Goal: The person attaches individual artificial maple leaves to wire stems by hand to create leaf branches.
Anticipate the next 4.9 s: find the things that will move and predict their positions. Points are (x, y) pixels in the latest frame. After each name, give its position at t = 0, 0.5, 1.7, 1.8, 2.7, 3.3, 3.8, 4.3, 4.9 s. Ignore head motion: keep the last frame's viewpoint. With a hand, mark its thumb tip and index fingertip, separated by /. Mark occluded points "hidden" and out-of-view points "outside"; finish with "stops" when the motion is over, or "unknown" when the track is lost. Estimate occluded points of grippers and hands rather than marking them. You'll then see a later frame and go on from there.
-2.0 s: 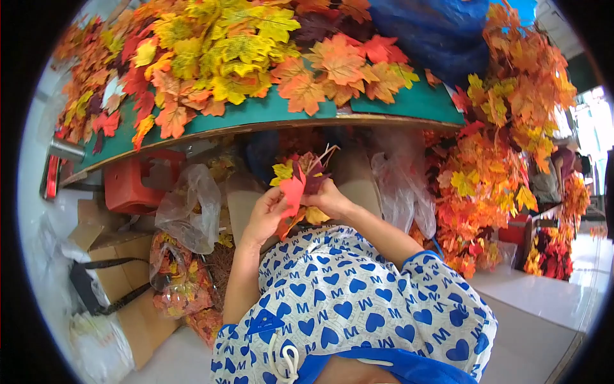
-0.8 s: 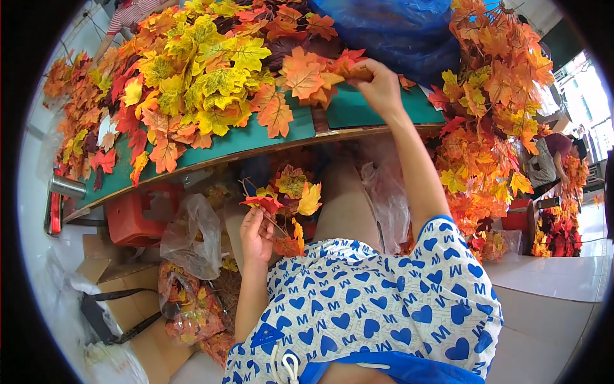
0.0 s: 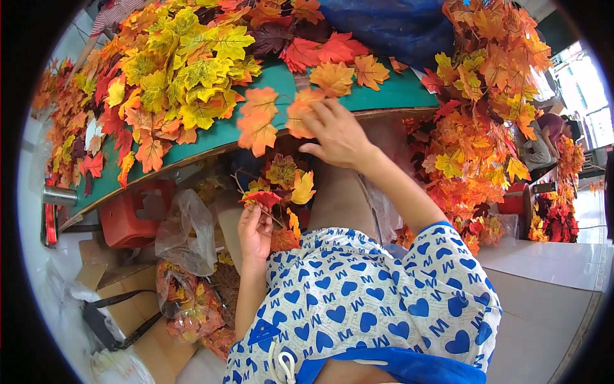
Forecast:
brown stem with maple leaves: (278, 197) (277, 200) (277, 194) (276, 198) (274, 207) (275, 202) (278, 211) (263, 194) (261, 201)
orange maple leaf sprig: hidden hidden (364, 70) (351, 61) (277, 170) (278, 170) (282, 187) (279, 228) (270, 214)
red-orange maple leaf sprig: (257, 121) (239, 120) stops
orange maple leaf sprig: (303, 113) (283, 97) stops
left hand: (255, 206)/(257, 204) (258, 211)/(260, 207) (260, 205)/(258, 199) (260, 206)/(258, 201) (275, 195)/(265, 187) (275, 192)/(266, 182) (268, 196)/(267, 190) (253, 203)/(256, 200) (246, 206)/(248, 200)
right hand: (303, 145)/(306, 115) (300, 89)/(293, 70) (372, 64)/(367, 61) (375, 59)/(370, 55) (281, 175)/(280, 175) (282, 180)/(281, 172) (282, 201)/(279, 191) (284, 214)/(269, 203) (224, 37)/(226, 35)

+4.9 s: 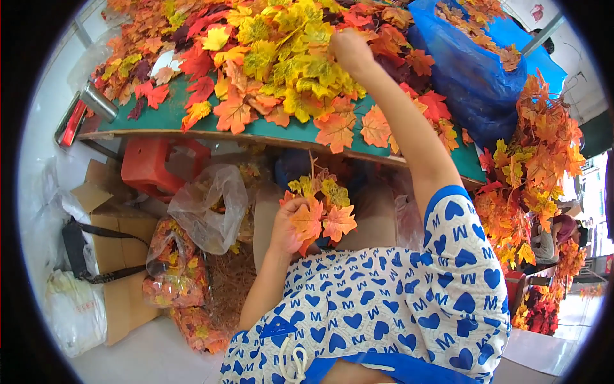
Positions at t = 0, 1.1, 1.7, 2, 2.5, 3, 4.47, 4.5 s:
brown stem with maple leaves: (319, 206) (327, 214) (320, 214) (325, 222) stops
orange maple leaf sprig: (323, 221) (335, 226) hidden hidden hidden hidden hidden hidden
yellow maple leaf sprig: hidden (370, 29) (326, 159) (329, 181) (341, 180) (330, 184) (340, 186) (339, 187)
left hand: (304, 205)/(307, 201) (311, 215)/(316, 204) (325, 193)/(322, 181) (326, 202)/(322, 189) (328, 205)/(324, 194) (332, 206)/(329, 195) stops
right hand: (337, 46)/(339, 45) (385, 27)/(386, 24) (341, 156)/(337, 149) (343, 192)/(343, 188) (345, 190)/(343, 189) (342, 193)/(336, 191) (342, 198)/(339, 194) (342, 198)/(340, 194)

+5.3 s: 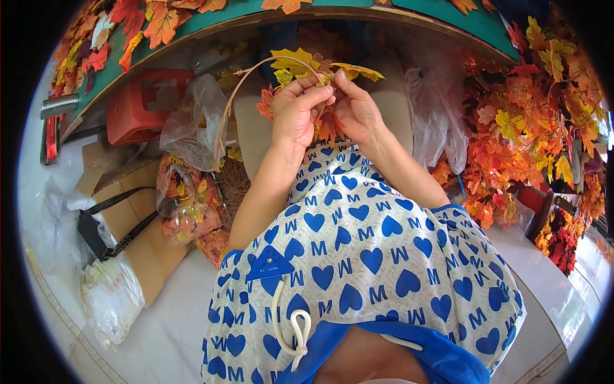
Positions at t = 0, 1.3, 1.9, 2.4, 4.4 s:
brown stem with maple leaves: (315, 104) (314, 104) (305, 108) (299, 104) (310, 101)
yellow maple leaf sprig: (326, 67) (340, 71) (330, 73) (338, 77) (320, 134)
left hand: (327, 87)/(322, 77) (323, 92)/(321, 73) (320, 93)/(313, 79) (319, 94)/(312, 78) (279, 101)/(274, 97)
right hand: (341, 71)/(331, 73) (331, 85)/(335, 75) (324, 91)/(324, 89) (325, 92)/(326, 89) (358, 98)/(338, 91)

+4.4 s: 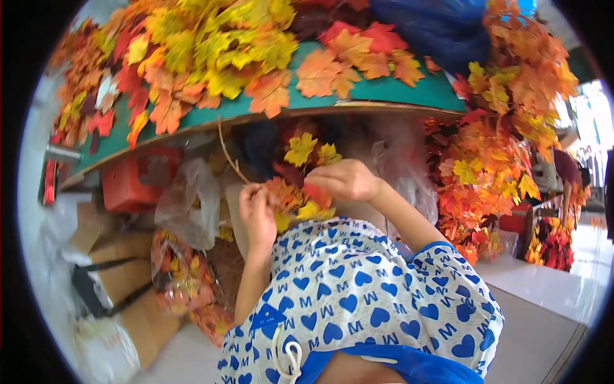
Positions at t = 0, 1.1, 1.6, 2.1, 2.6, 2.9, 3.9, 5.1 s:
yellow maple leaf sprig: (302, 214) (300, 204) (308, 200) (315, 203) (316, 204) (314, 205) (308, 213) hidden
red-orange maple leaf sprig: (269, 93) (277, 91) (371, 40) (276, 137) (276, 140) (278, 144) (281, 168) (266, 200)
blue plastic bag of leaves: (432, 29) (432, 29) (432, 29) (432, 29) (432, 29) (432, 29) (432, 29) outside
left hand: (267, 188)/(264, 185) (263, 183)/(260, 170) (270, 183)/(266, 168) (280, 171)/(268, 153) (279, 170)/(267, 152) (277, 171)/(265, 153) (273, 175)/(273, 170) (253, 195)/(251, 188)
right hand: (331, 181)/(314, 178) (307, 78)/(298, 71) (367, 41)/(364, 40) (288, 150)/(286, 145) (287, 155)/(285, 149) (284, 159)/(282, 156) (294, 181)/(291, 186) outside

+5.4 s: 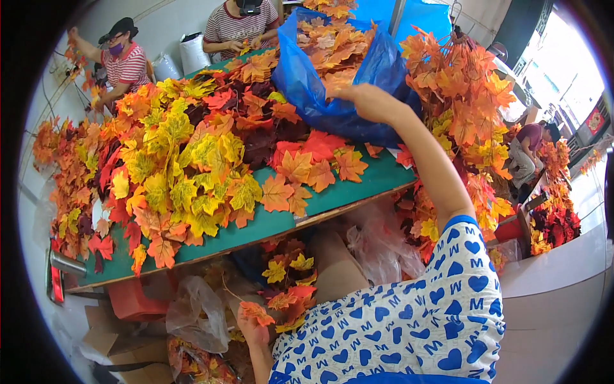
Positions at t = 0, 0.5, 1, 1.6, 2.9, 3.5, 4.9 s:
red-orange maple leaf sprig: (264, 309) (272, 302) (269, 297) (269, 298) (285, 309) (289, 297) hidden
bunch of pale peach leaves: hidden (354, 45) (351, 45) (355, 20) (341, 164) stops
left hand: (253, 308)/(250, 301) (262, 299)/(259, 295) (259, 293)/(257, 291) (260, 293)/(257, 292) (271, 308)/(269, 303) (272, 299)/(267, 291) (274, 291)/(266, 286)
right hand: (359, 98)/(332, 93) (365, 46)/(362, 43) (358, 51)/(354, 41) (375, 5)/outside (377, 154)/(365, 147) (306, 111)/(305, 102) (281, 276)/(275, 278)

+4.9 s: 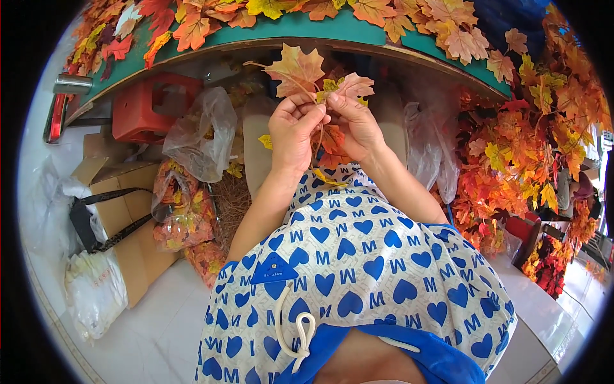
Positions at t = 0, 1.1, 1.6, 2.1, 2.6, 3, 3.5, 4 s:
brown stem with maple leaves: (321, 134) (324, 142) (328, 131) (332, 120) (317, 123) (306, 129) (304, 138) (303, 138)
pale peach maple leaf sprig: (319, 79) (325, 84) (331, 79) (326, 126) (302, 139) (283, 145) (277, 162) (280, 162)
left hand: (322, 107)/(314, 98) (328, 111)/(322, 102) (326, 108)/(321, 97) (309, 107)/(309, 101) (299, 111)/(298, 106) (263, 122)/(265, 111) (271, 125)/(276, 117) (269, 124)/(280, 114)
right hand: (337, 95)/(329, 94) (339, 101)/(333, 102) (338, 104)/(333, 109) (319, 137)/(322, 125) (335, 137)/(322, 126) (414, 26)/(418, 25) (368, 3)/outside outside

